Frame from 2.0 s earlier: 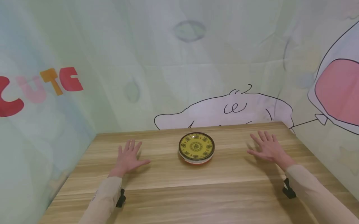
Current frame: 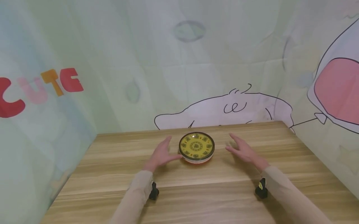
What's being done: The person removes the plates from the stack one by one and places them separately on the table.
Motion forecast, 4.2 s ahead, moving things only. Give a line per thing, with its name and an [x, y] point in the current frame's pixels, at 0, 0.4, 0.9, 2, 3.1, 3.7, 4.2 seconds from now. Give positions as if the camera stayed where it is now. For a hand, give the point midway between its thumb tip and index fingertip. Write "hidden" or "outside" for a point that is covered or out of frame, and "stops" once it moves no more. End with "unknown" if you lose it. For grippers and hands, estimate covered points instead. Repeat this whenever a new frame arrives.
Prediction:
left hand: [170, 145] [174, 146] [177, 147] [178, 148] stops
right hand: [221, 139] [214, 141] [209, 142] [203, 142] [205, 141] [206, 140] [209, 139]

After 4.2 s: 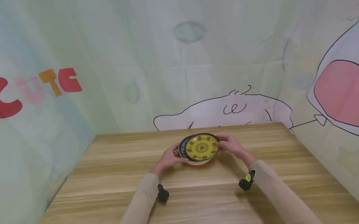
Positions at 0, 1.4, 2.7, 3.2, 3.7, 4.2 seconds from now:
yellow patterned plate: [202, 147] [220, 140] [234, 144] [233, 148] stops
right hand: [209, 140] [229, 137] [243, 144] [241, 147] stops

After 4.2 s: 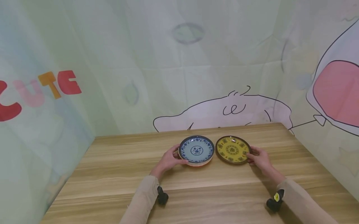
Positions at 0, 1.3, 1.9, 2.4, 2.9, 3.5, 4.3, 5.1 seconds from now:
right hand: [241, 150] [234, 140] [211, 142] [204, 145] [204, 146] [205, 146] [208, 145] [211, 145]

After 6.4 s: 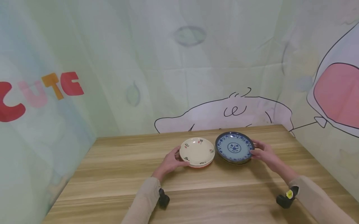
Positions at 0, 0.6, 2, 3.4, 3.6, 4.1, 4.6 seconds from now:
blue patterned plate: [234, 147] [246, 149] [265, 146] [271, 150] stops
right hand: [243, 145] [255, 148] [274, 152] [279, 157] stops

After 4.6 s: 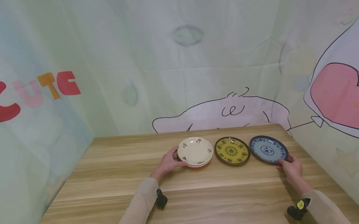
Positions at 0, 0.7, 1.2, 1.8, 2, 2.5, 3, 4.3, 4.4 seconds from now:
right hand: [276, 157] [279, 155] [268, 147] [242, 140] [235, 140] [219, 142] [208, 143] [202, 150] [202, 150]

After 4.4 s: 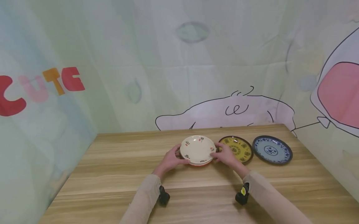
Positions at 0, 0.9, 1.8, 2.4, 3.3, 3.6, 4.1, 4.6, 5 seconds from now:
cream floral plate: [198, 149] [200, 149] [204, 149] [208, 148] [224, 153] [227, 157] [233, 163] [240, 169] [246, 175]
right hand: [205, 148] [207, 147] [212, 147] [217, 146] [233, 151] [236, 155] [242, 159] [248, 163] [253, 167]

